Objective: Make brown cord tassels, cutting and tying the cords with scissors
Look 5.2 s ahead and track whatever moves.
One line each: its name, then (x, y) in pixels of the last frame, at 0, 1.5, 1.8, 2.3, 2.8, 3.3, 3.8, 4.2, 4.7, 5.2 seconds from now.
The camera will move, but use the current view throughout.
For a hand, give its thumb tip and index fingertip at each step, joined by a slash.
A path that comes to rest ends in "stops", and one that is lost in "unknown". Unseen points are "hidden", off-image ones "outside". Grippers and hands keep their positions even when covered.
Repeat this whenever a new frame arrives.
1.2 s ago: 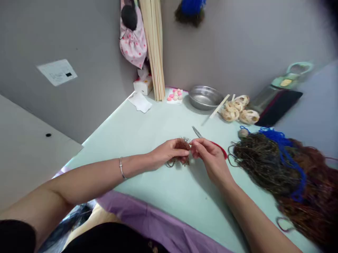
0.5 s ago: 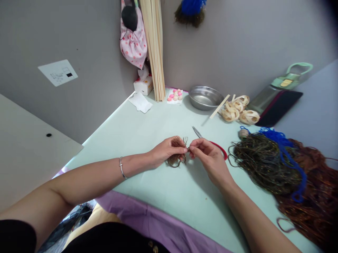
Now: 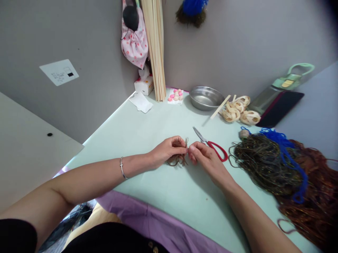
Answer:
brown cord tassel: (178, 154) (182, 147) (180, 146) (180, 147) (178, 150) stops
left hand: (191, 150)/(184, 148) (191, 148)/(188, 143) (189, 147)/(188, 143) (190, 148)/(187, 144) (189, 147)/(185, 146) (189, 150)/(185, 144) (191, 149)/(186, 145) (187, 145)/(185, 141) (188, 149)/(186, 143) (191, 151)/(188, 146)
right hand: (189, 146)/(191, 156) (192, 146)/(194, 148) (194, 142)/(192, 149) (187, 147)/(189, 151) (187, 149)/(189, 151) (194, 143)/(191, 148) (188, 148)/(190, 151) (187, 152)/(189, 154) (187, 151)/(189, 153) (192, 144)/(191, 149)

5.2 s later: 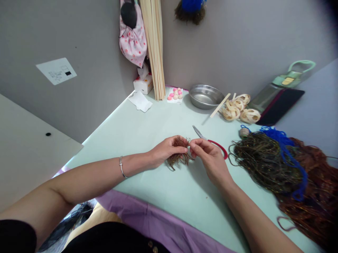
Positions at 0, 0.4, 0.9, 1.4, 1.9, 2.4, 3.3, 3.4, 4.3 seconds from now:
brown cord tassel: (178, 151) (178, 151) (175, 145) (177, 149) (176, 147) (178, 148) (178, 150) (178, 149) (179, 146)
left hand: (191, 150)/(188, 145) (191, 146)/(187, 145) (187, 139)/(183, 139) (191, 146)/(186, 146) (188, 144)/(186, 146) (190, 146)/(187, 146) (191, 149)/(187, 147) (190, 149)/(187, 148) (190, 146)/(187, 145)
right hand: (192, 143)/(191, 148) (189, 146)/(190, 151) (186, 147)/(187, 150) (188, 145)/(189, 150) (186, 149)/(188, 150) stops

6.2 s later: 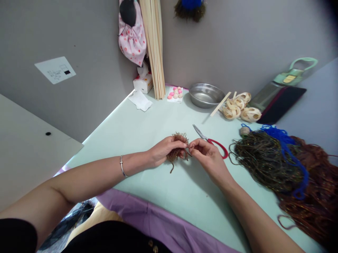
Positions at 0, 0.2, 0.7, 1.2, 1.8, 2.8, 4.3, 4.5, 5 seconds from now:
brown cord tassel: (177, 146) (177, 144) (178, 147) (177, 148) (177, 149) (244, 192) (173, 147) stops
left hand: (189, 145)/(188, 147) (189, 142)/(186, 143) (192, 146)/(188, 147) (190, 143)/(187, 144) (190, 146)/(186, 146) (274, 194)/(266, 190) (184, 145)/(183, 145) (184, 145)/(182, 145) (184, 142)/(182, 144)
right hand: (189, 150)/(190, 150) (190, 147)/(190, 149) (188, 144)/(190, 148) (197, 137)/(194, 143) (191, 140)/(192, 149) (161, 151)/(161, 142) (189, 138)/(190, 145) (191, 136)/(190, 144) (184, 143)/(186, 152)

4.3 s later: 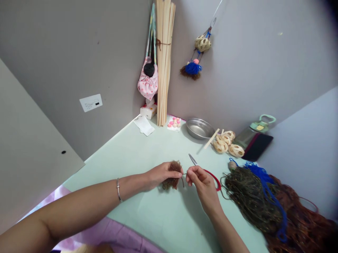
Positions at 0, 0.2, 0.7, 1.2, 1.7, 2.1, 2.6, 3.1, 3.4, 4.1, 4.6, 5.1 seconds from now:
right hand: (188, 169)/(187, 175) (189, 168)/(187, 174) (183, 173)/(184, 182) (184, 173)/(185, 183) (183, 174)/(186, 186) (183, 176)/(184, 185) (182, 174)/(185, 186) (183, 175)/(183, 178) (184, 173)/(184, 177) (183, 173)/(183, 181) (182, 175)/(183, 178) (181, 178)/(183, 181)

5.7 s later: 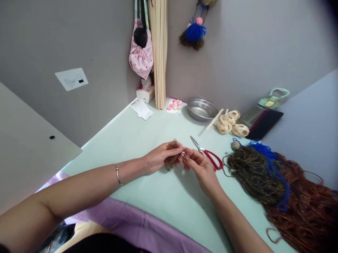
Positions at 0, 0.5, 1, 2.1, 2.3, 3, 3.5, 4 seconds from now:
left hand: (184, 148)/(181, 152) (186, 157)/(182, 155) (185, 155)/(182, 157) (183, 150)/(180, 151) (185, 153)/(181, 154) (186, 154)/(181, 155) (184, 153)/(180, 155) (185, 158)/(181, 158)
right hand: (183, 157)/(185, 160) (184, 155)/(185, 158) (183, 156)/(184, 159) (188, 151)/(185, 157) (181, 155)/(182, 164) (186, 152)/(184, 163) (184, 154)/(184, 157) (181, 158)/(184, 160)

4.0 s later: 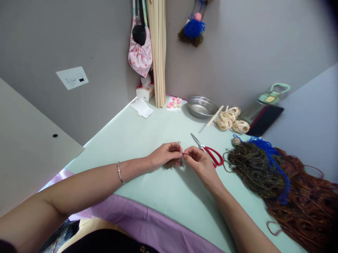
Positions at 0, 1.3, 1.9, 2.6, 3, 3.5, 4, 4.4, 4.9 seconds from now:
left hand: (186, 154)/(182, 154) (186, 151)/(183, 153) (186, 151)/(183, 152) (183, 145)/(181, 147) (186, 153)/(183, 153) (186, 153)/(182, 154) (185, 146)/(183, 148) (187, 151)/(183, 151) (184, 148)/(182, 147)
right hand: (182, 155)/(185, 157) (187, 148)/(186, 155) (185, 151)/(188, 153) (177, 160)/(179, 162) (185, 150)/(186, 159) (183, 155)/(185, 157) (183, 155)/(186, 157) (185, 152)/(187, 155) (184, 155)/(186, 156)

